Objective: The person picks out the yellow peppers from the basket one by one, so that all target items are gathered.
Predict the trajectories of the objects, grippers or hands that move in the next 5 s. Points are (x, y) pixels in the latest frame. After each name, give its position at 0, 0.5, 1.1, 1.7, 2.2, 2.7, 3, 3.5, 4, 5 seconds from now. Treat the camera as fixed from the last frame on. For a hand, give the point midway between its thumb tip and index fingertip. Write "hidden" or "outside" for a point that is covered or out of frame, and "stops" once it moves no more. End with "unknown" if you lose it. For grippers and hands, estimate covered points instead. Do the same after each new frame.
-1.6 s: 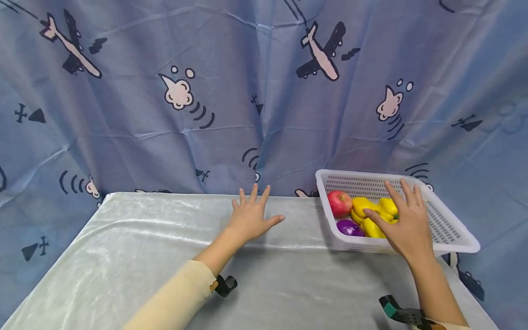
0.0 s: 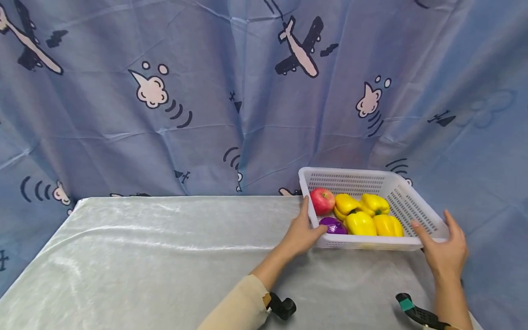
white plastic basket: (372, 211) (364, 207) (333, 202) (294, 205) (270, 205) (256, 205) (254, 204) (250, 205) (242, 206) (242, 206)
yellow bell pepper: (360, 225) (352, 223) (324, 219) (290, 222) (264, 223) (248, 222) (249, 220) (245, 221) (236, 221) (237, 220)
yellow bell pepper: (388, 226) (380, 223) (351, 218) (317, 222) (292, 222) (277, 221) (276, 220) (273, 220) (264, 221) (264, 222)
left hand: (324, 210) (314, 209) (284, 206) (247, 209) (218, 212) (202, 209) (202, 206) (196, 206) (186, 207) (185, 206)
right hand: (441, 217) (440, 213) (405, 205) (363, 204) (337, 206) (320, 208) (318, 206) (318, 196) (309, 193) (313, 197)

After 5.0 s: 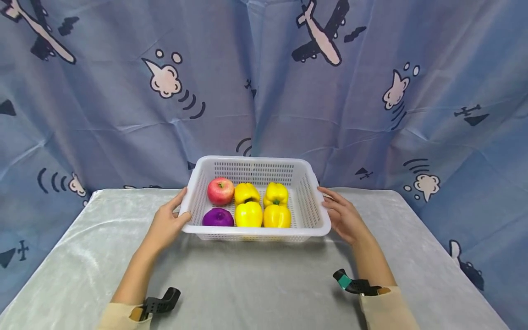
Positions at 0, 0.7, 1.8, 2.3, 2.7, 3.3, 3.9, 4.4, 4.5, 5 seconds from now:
yellow bell pepper: (248, 215) (248, 215) (248, 215) (252, 215) (251, 214) (252, 215) (246, 204) (228, 195) (222, 192) (191, 177)
left hand: (198, 199) (238, 193) (270, 203) (266, 208) (262, 211) (264, 210) (263, 192) (243, 184) (238, 182) (204, 170)

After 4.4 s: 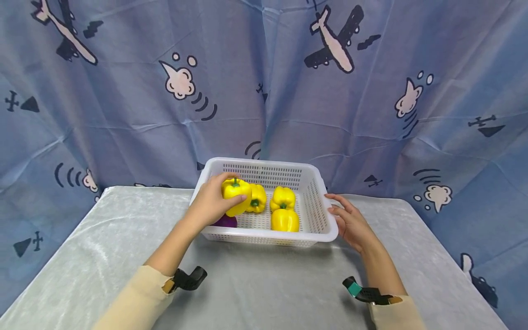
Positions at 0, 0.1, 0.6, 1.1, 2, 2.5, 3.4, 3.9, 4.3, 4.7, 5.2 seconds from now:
yellow bell pepper: (237, 196) (231, 193) (201, 177) (196, 175) (180, 181) (181, 187) (181, 191) stops
left hand: (251, 186) (246, 184) (213, 171) (205, 169) (189, 174) (192, 180) (192, 185) (192, 185) (190, 184) (192, 174) (206, 171)

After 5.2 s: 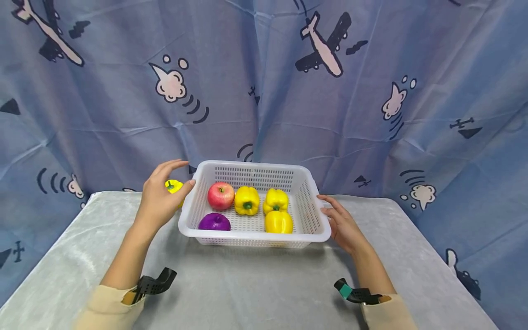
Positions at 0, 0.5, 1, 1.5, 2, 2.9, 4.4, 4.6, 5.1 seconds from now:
left hand: (199, 173) (224, 168) (275, 179) (295, 179) (297, 187) (296, 200) (294, 215) stops

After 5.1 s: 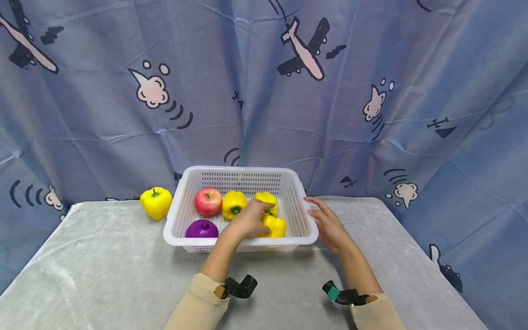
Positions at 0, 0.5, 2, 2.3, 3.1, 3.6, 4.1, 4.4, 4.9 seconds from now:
yellow bell pepper: (273, 226) (273, 226) (275, 223) (274, 217) (242, 210) (209, 211) (199, 210) (191, 208) (177, 204)
left hand: (281, 218) (282, 219) (286, 217) (285, 210) (250, 204) (216, 206) (205, 207) (197, 204) (180, 198)

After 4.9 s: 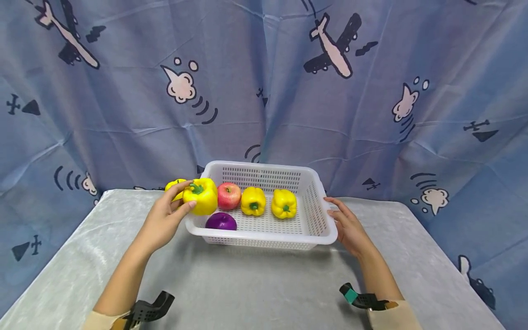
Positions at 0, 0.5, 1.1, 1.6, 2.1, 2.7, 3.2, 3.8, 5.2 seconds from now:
yellow bell pepper: (200, 197) (186, 195) (171, 197) (165, 201) (163, 207) (167, 214) (170, 217) stops
left hand: (203, 192) (189, 189) (175, 191) (170, 196) (168, 202) (172, 209) (176, 212) (176, 212) (176, 195)

